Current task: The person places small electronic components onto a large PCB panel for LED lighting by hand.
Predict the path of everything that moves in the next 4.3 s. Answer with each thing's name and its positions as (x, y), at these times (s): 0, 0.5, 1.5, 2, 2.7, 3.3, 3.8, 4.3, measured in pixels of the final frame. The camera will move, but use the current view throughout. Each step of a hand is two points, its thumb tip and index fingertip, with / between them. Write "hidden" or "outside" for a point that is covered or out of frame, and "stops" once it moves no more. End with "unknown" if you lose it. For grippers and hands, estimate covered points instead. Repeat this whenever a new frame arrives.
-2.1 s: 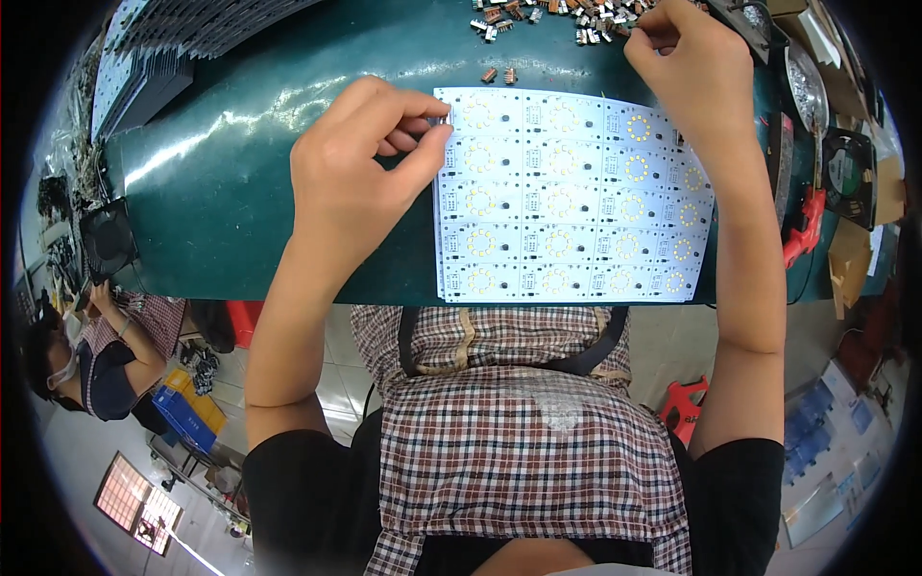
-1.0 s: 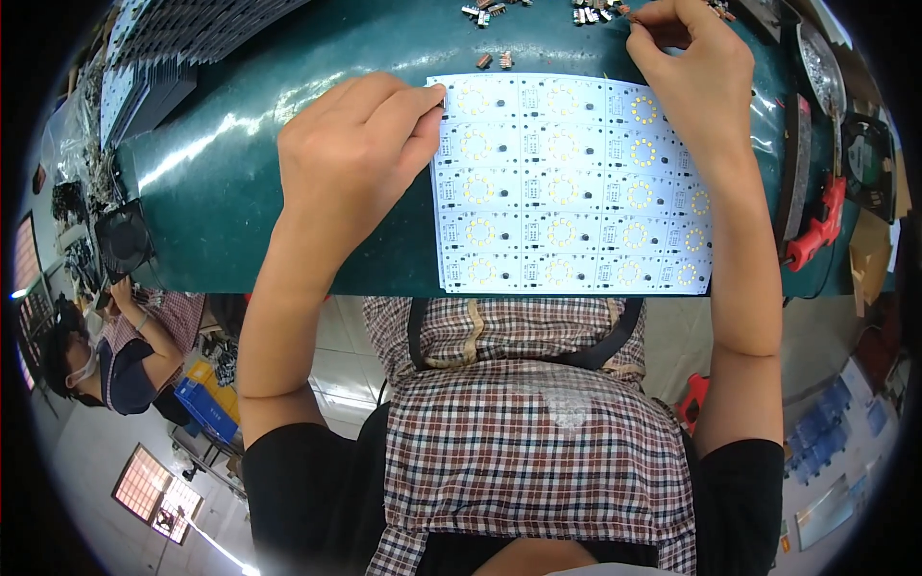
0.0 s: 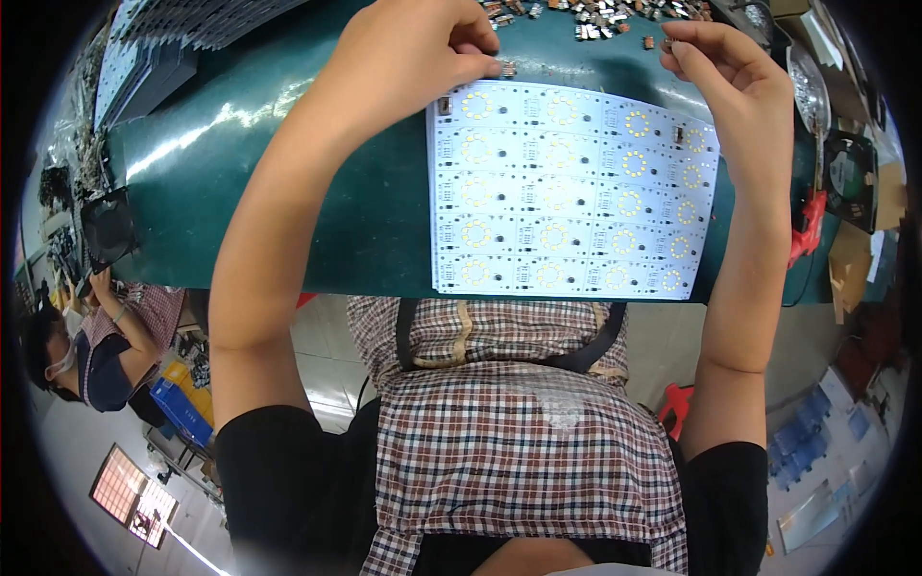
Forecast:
small slide switch: (668, 46) (659, 107) (619, 116) stops
small slide switch: (490, 69) (489, 63) (419, 57) (418, 53) (526, 106) (524, 105) (524, 105) (513, 105)
small slide switch: hidden hidden hidden hidden hidden hidden (685, 62) (681, 120)
left hand: (491, 59)/(477, 47) (470, 58)/(473, 51) (412, 63)/(408, 50) (411, 52)/(404, 48) (509, 110)/(514, 94) (507, 111)/(514, 97) (506, 119)/(508, 104) (494, 115)/(497, 100)
right hand: (681, 48)/(669, 24) (670, 117)/(654, 92) (637, 131)/(633, 105) (640, 133)/(641, 118) (661, 77)/(662, 61) (659, 44)/(654, 41) (700, 71)/(697, 63) (690, 133)/(688, 109)

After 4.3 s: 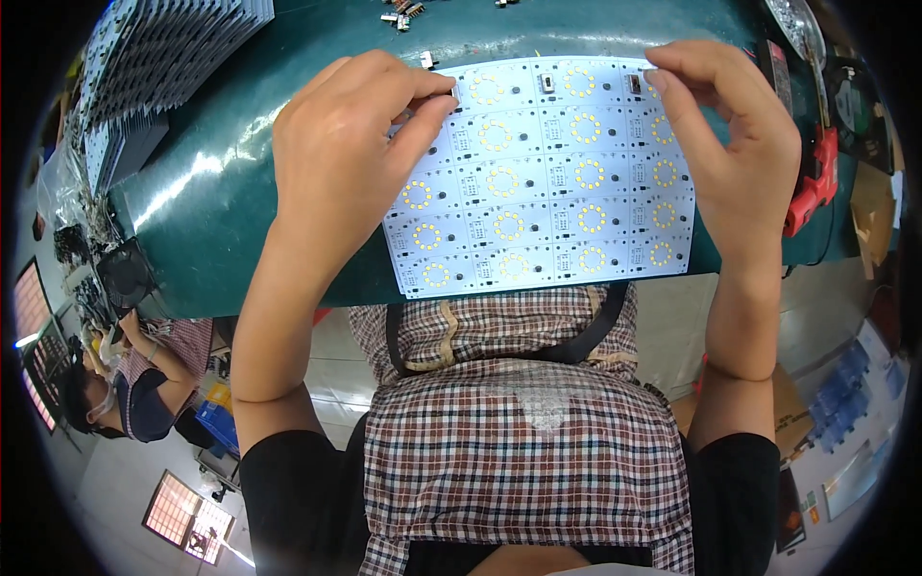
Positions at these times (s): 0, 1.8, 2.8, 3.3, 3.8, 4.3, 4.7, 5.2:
small slide switch: (451, 92) (420, 99) (420, 97) (426, 93) (431, 93) (450, 86) stops
small slide switch: (650, 68) hidden (605, 113) (608, 110) (612, 113) (615, 111) (648, 124) (648, 123)
small slide switch: (428, 59) (428, 59) (428, 59) (428, 59) (428, 59) (428, 59) (401, 35) (378, 18)
left hand: (439, 107)/(438, 91) (401, 108)/(404, 93) (407, 108)/(408, 99) (410, 104)/(416, 87) (419, 99)/(418, 86) (376, 65)/(381, 51) (393, 45)/(399, 31) (373, 29)/(374, 13)

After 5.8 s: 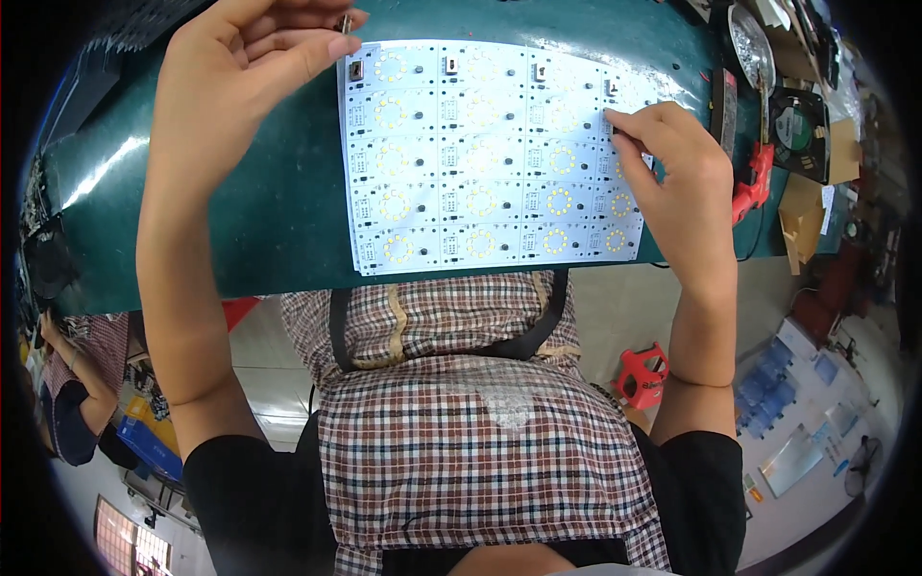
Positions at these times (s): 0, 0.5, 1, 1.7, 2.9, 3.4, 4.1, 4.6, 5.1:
small slide switch: (346, 24) (448, 169) (461, 197) (458, 189) (445, 103) (443, 114) (450, 117) (448, 110) (443, 104)
small slide switch: hidden hidden hidden hidden hidden hidden (613, 76) (573, 115) (569, 119)
left hand: (321, 35)/(332, 8) (428, 179)/(455, 149) (448, 206)/(466, 184) (446, 201)/(467, 181) (427, 114)/(435, 87) (421, 122)/(422, 102) (426, 118)/(444, 108) (417, 114)/(437, 98) (421, 110)/(429, 84)
right hand: (622, 140)/(615, 118) (626, 139)/(619, 109) (631, 134)/(625, 109) (627, 136)/(630, 124) outside outside (631, 82)/(624, 51) (578, 129)/(571, 96) (569, 129)/(570, 102)

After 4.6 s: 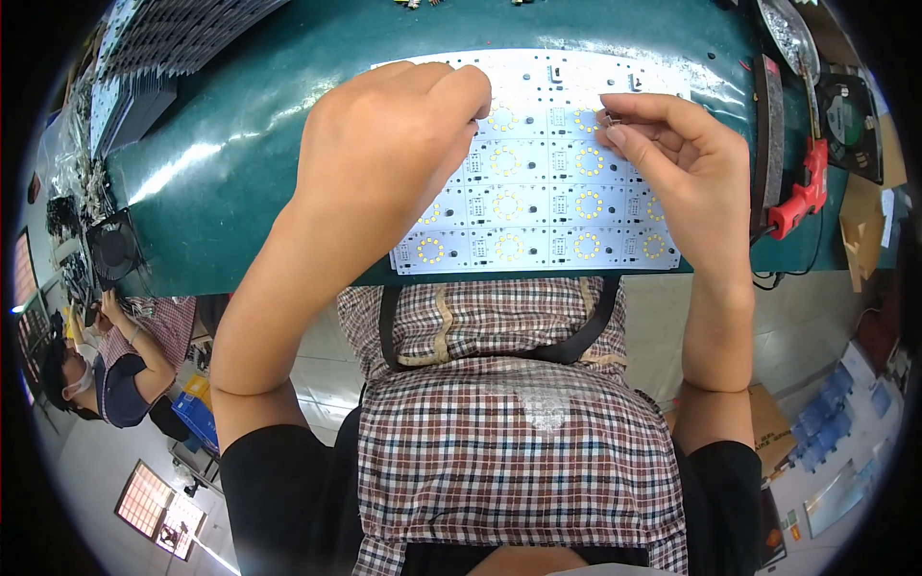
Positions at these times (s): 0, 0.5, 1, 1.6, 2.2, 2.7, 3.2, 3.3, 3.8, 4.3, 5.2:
small slide switch: (609, 118) (605, 123) (600, 126) (596, 119) (561, 116) stops
small slide switch: hidden hidden hidden outside (429, 38) (337, 110) (428, 185) (437, 190) (446, 190) (432, 174) (384, 143)
left hand: (451, 126)/(465, 111) (455, 123)/(458, 97) (457, 134)/(458, 118) outside (414, 12)/(418, 2) (341, 106)/(374, 79) (439, 194)/(457, 175) (447, 201)/(466, 182) (457, 204)/(471, 174) (446, 185)/(456, 156) (399, 153)/(396, 132)
right hand: (615, 132)/(606, 99) (605, 133)/(602, 105) (600, 137)/(605, 113) (610, 129)/(605, 99) (597, 128)/(593, 109) (609, 125)/(597, 102) (611, 127)/(607, 105) (610, 126)/(608, 105) (610, 124)/(609, 114) (608, 125)/(610, 113) outside

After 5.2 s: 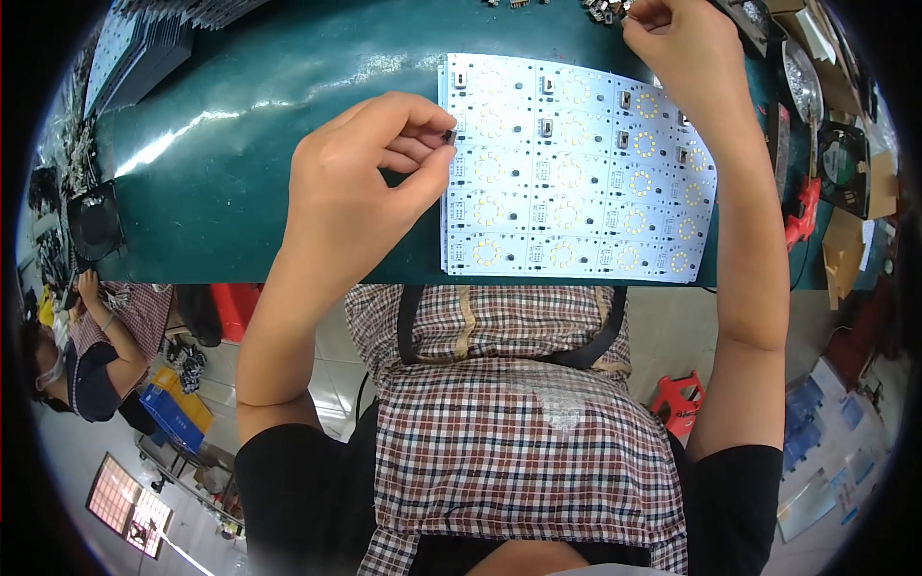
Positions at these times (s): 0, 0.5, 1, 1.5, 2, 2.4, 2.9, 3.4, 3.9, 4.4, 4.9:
small slide switch: (449, 137) (451, 119) stops
small slide switch: (625, 16) (655, 76) (626, 190) (626, 189) (626, 188) (662, 187) (686, 191) (689, 186) (685, 186) (676, 185) (676, 183)
small slide switch: hidden hidden hidden hidden hidden hidden hidden (458, 151) (491, 174) (515, 183) (514, 186)
left hand: (444, 149)/(445, 127) (440, 132)/(439, 116) (436, 131)/(437, 118) (432, 127)/(440, 114) (425, 117)/(433, 99) (489, 4)/outside (482, 15)/outside (458, 168)/(455, 139) (476, 188)/(486, 154) (499, 195)/(510, 168) (499, 198)/(507, 174)
right hand: (633, 18)/(639, 16) (664, 89)/(653, 63) (630, 200)/(628, 179) unknown

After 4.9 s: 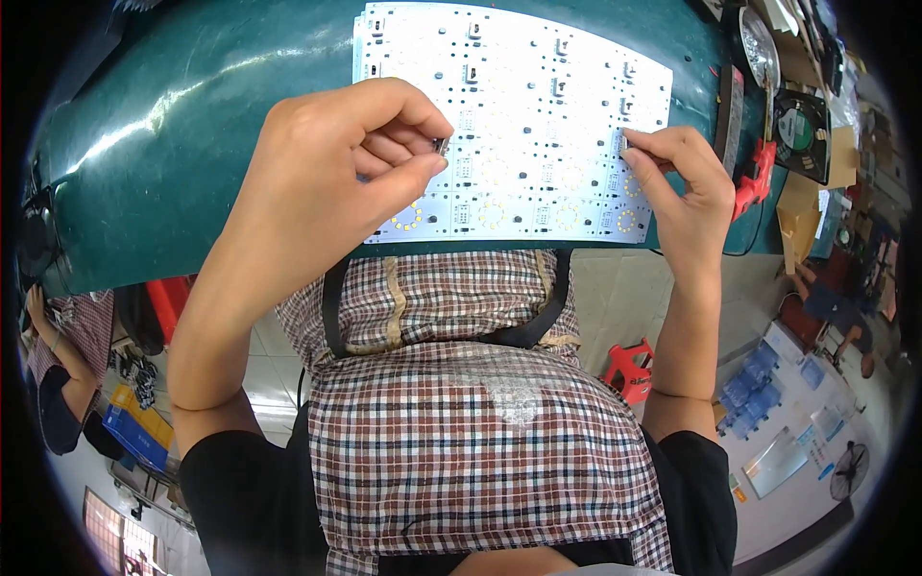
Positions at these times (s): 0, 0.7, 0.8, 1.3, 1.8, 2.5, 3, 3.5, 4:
small slide switch: (442, 145) (438, 148) (433, 148) (424, 126) (460, 116) (460, 114) (465, 116) stops
left hand: (425, 160)/(434, 132) (424, 162)/(431, 137) (424, 159)/(431, 138) (409, 144)/(417, 120) (443, 129)/(456, 105) (442, 123)/(449, 110) (440, 123)/(434, 127) (453, 126)/(464, 113) (445, 123)/(459, 107)
right hand: (629, 155)/(629, 129) (631, 156)/(632, 146) (633, 156)/(631, 145) (665, 55)/(661, 39) outside outside outside outside (605, 120)/(598, 99)

